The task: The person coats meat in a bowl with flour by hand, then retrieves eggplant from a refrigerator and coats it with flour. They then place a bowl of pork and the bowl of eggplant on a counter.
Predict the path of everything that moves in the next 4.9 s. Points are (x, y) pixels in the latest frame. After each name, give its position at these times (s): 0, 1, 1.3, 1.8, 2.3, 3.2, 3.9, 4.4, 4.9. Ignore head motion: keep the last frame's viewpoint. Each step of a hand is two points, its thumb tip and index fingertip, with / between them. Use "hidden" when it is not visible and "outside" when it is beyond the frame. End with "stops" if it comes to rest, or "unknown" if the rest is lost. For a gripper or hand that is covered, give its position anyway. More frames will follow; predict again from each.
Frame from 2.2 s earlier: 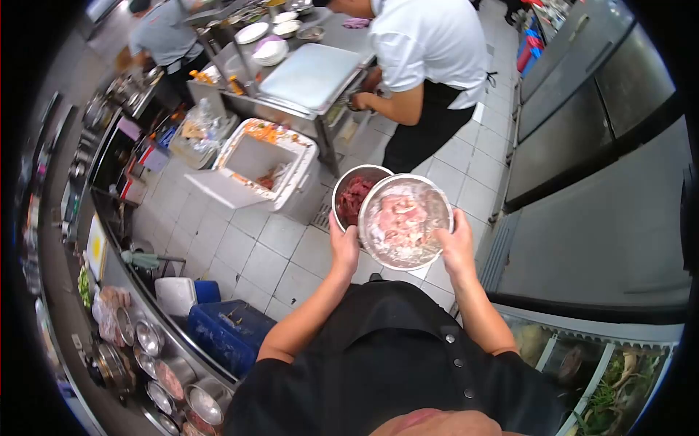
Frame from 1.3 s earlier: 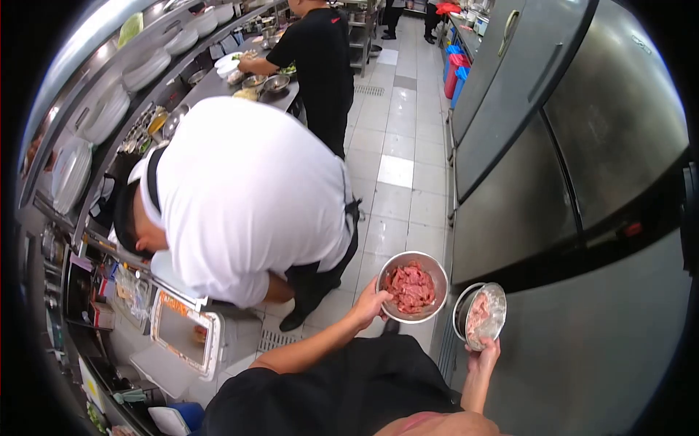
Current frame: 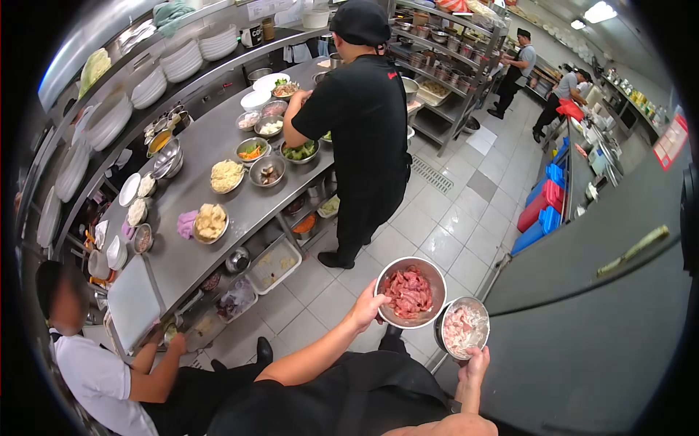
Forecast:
steel bowl of red meat: (411, 292) (471, 142) (463, 106) (418, 63) (372, 64) (373, 66) (338, 87) stops
wide flour-dusted steel bowl: (465, 328) (502, 165) (496, 139) (471, 101) (450, 86) (418, 65) (377, 59) stops
small steel bowl of pale meat: (441, 330) (483, 174) (485, 149) (461, 112) (442, 96) (410, 76) (387, 70) (371, 66) (368, 71)
clump of pale pink meat strips: (463, 327) (502, 165) (495, 139) (470, 101) (449, 86) (417, 66) (377, 60) stops
left hand: (388, 295)/(388, 277) (463, 133)/(457, 132) (460, 103)/(451, 101) (425, 62)/(416, 62) (374, 62)/(367, 64) (369, 59)/(362, 63) (344, 80)/(342, 83) (360, 64)/(356, 66) (368, 67)/(364, 69)
right hand: (470, 346)/(477, 335) (510, 172)/(510, 171) (505, 146)/(504, 146) (481, 103)/(479, 103) (459, 86)/(458, 87) (427, 66)/(425, 65) (386, 57)/(384, 57) (391, 52)/(394, 52) (390, 55)/(392, 54)

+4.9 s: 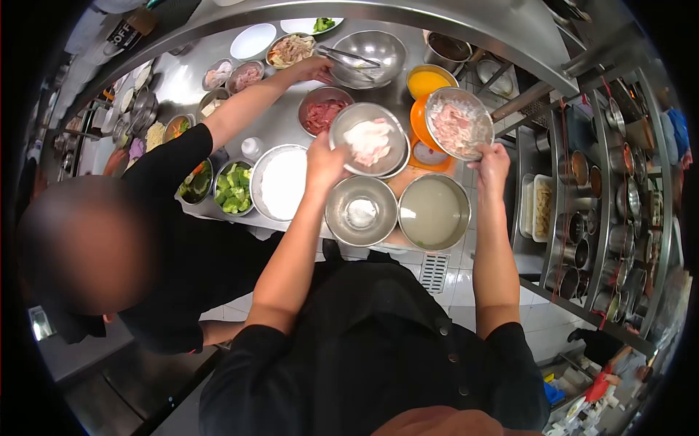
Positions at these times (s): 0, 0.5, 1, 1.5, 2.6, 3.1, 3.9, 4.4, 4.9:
wide flour-dusted steel bowl: (459, 123) (445, 122) (471, 147) (429, 168) (230, 196) (229, 209) (207, 200) (199, 218) (199, 219)
small steel bowl of pale meat: (368, 140) (333, 154) (391, 112) (431, 116) stops
clump of pale pink meat strips: (452, 124) (441, 125) (466, 147) (427, 168) (231, 195) (214, 217) (277, 193) (279, 183) (279, 176)
left hand: (345, 142)/(342, 137) (311, 165)/(310, 162) (373, 119)/(369, 119) (401, 158)/(399, 146) (226, 216)/(221, 194) (225, 224)/(214, 201) (209, 220)/(189, 199) (202, 240)/(183, 217) (201, 241)/(187, 221)
right hand: (481, 141)/(486, 146) (476, 136)/(478, 145) (494, 165)/(499, 172) (463, 183)/(470, 184) (330, 199)/(327, 194) (230, 218)/(211, 206) (276, 190)/(271, 176) (276, 192)/(273, 172) (279, 190)/(272, 169)

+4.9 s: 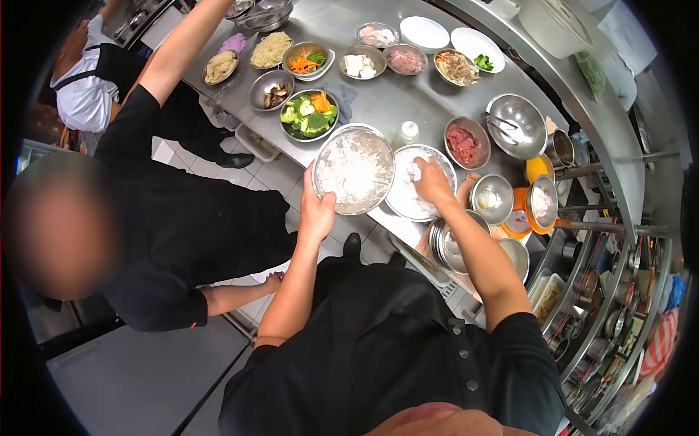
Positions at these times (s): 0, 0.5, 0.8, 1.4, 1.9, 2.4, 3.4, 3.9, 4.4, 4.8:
wide flour-dusted steel bowl: (354, 169) (343, 169) (338, 166) (340, 164) (357, 166) (394, 172) (370, 87) (398, 92) stops
small steel bowl of pale meat: (543, 201) (543, 201) (543, 201) (543, 201) (543, 201) (543, 201) (543, 201) (543, 201) (528, 193) (368, 187)
clump of pale pink meat strips: (417, 173) (418, 177) (418, 180) (415, 184) (440, 164) (387, 172) (367, 90) (396, 95) stops
left hand: (329, 190)/(320, 158) (322, 188)/(313, 158) (318, 186)/(310, 159) (321, 184)/(313, 156) (338, 181)/(330, 156) (373, 185)/(369, 157) (356, 98)/(347, 88) (371, 85)/(366, 77) (468, 196)/(469, 183) (348, 194)/(345, 190)
right hand: (410, 185)/(412, 162) (412, 182)/(414, 161) (409, 190)/(416, 163) (411, 192)/(411, 167) (426, 177)/(428, 158) (402, 193)/(401, 160) (449, 110)/(450, 99) (539, 233)/(539, 232) (539, 210)/(539, 207) (420, 182)/(421, 175)

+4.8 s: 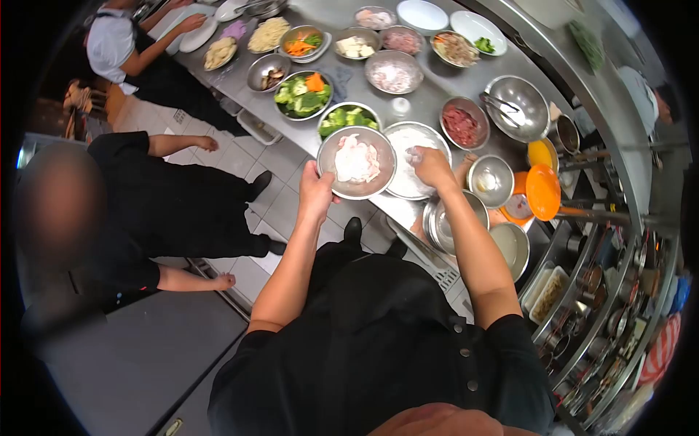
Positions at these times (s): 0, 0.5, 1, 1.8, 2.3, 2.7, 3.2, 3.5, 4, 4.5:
small steel bowl of pale meat: (356, 162) (324, 167) (276, 179) (222, 162) (234, 159) (240, 157) (237, 162) stops
left hand: (334, 168)/(332, 164) (302, 171)/(298, 169) (260, 191)/(258, 186) (215, 173)/(215, 175) (228, 168)/(227, 170) (234, 166)/(233, 167) (231, 169)/(229, 171) stops
right hand: (411, 159)/(413, 152) (396, 155)/(395, 148) (280, 175)/(269, 167) (214, 163)/(212, 157) (245, 129)/(248, 126) (273, 111)/(278, 102) (269, 116)/(272, 112) (278, 108)/(281, 101) (271, 105)/(274, 101) (267, 107)/(272, 108)

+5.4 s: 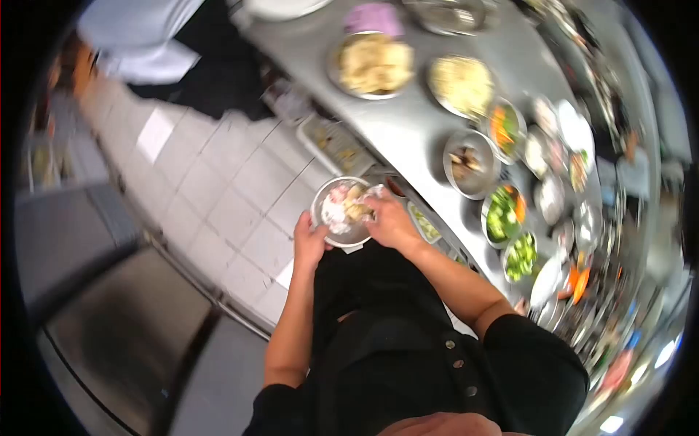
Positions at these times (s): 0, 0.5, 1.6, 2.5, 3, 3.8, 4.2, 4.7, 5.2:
steel bowl of red meat: (562, 237) (562, 237) (562, 237) (573, 246) (592, 244) (597, 263) (592, 282) (584, 286) (583, 286)
small steel bowl of pale meat: (344, 210) (523, 226) (538, 200) stops
handful of pale yellow vegetable slices: (355, 203) (527, 233) (538, 208) stops
left hand: (326, 222)/(322, 214) (523, 231)/(520, 221) (576, 212)/(573, 203) (580, 238)/(577, 236) (596, 238)/(595, 237) (602, 257)/(603, 256) (598, 278)/(596, 277) (590, 284)/(588, 282) (590, 282)/(587, 279)
right hand: (366, 217)/(364, 199) (553, 259)/(552, 256) (582, 290)/(581, 290) (582, 286)/(587, 279) (593, 250)/(600, 245) (598, 271)/(607, 262) (596, 313)/(600, 310) (552, 314)/(554, 312) (550, 309)/(552, 306)

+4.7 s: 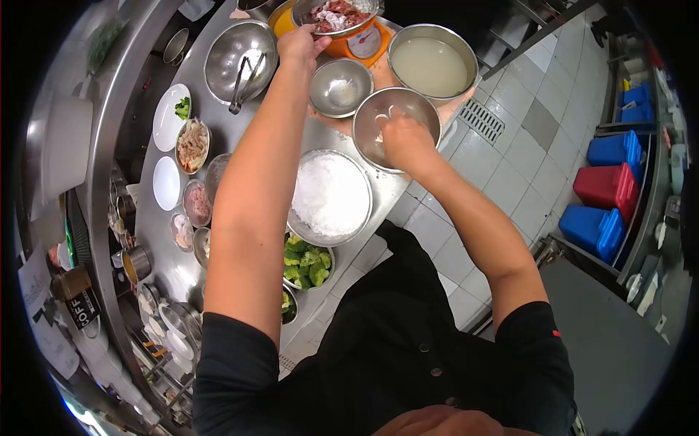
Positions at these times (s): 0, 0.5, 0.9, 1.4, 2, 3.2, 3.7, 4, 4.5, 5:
steel bowl of red meat: (335, 13) (335, 14) (217, 162) (240, 405) (275, 434) outside outside outside outside outside
left hand: (312, 21)/(314, 23) (310, 22)/(311, 27) (214, 188)/(214, 191) (255, 409)/(252, 404) (288, 433)/(289, 433) outside outside outside outside outside
right hand: (388, 136)/(385, 124) (382, 133)/(379, 123) (369, 147)/(370, 137) (318, 133)/(324, 134) (221, 410)/(221, 407) outside outside outside outside outside

